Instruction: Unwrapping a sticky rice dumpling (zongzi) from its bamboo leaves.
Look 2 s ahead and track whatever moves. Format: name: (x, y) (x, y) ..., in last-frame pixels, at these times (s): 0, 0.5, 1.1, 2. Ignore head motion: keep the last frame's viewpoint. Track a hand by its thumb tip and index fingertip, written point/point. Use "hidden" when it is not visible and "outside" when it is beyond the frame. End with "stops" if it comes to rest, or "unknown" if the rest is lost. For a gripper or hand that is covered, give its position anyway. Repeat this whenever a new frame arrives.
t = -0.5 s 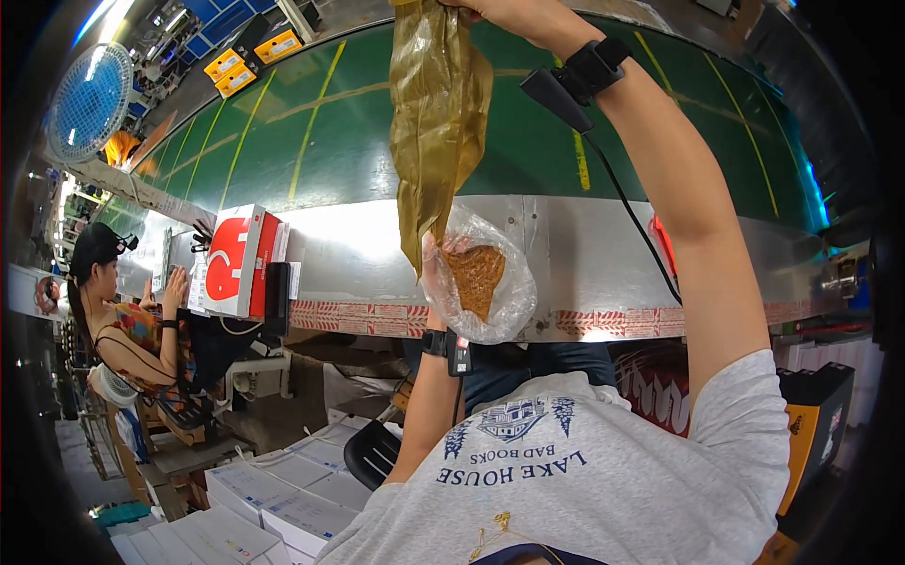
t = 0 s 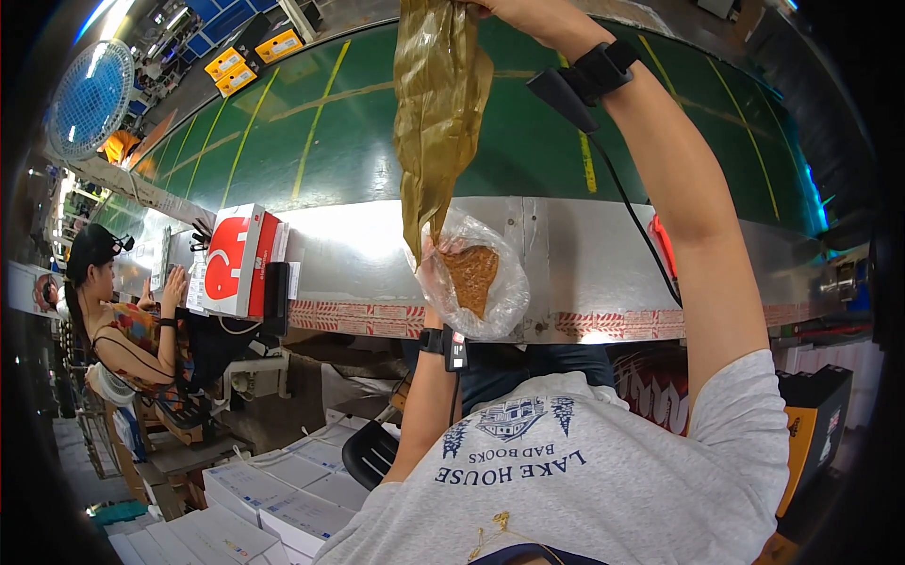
olive-green bamboo leaf wrapper: (440, 106) (442, 84) (478, 84) (560, 22)
clear plastic bag with sticky rice dumpling: (474, 277) (462, 272) (453, 274) (450, 270)
left hand: (422, 237)/(437, 250) (423, 242)/(435, 249) (439, 270)/(431, 249) (395, 292)/(411, 270)

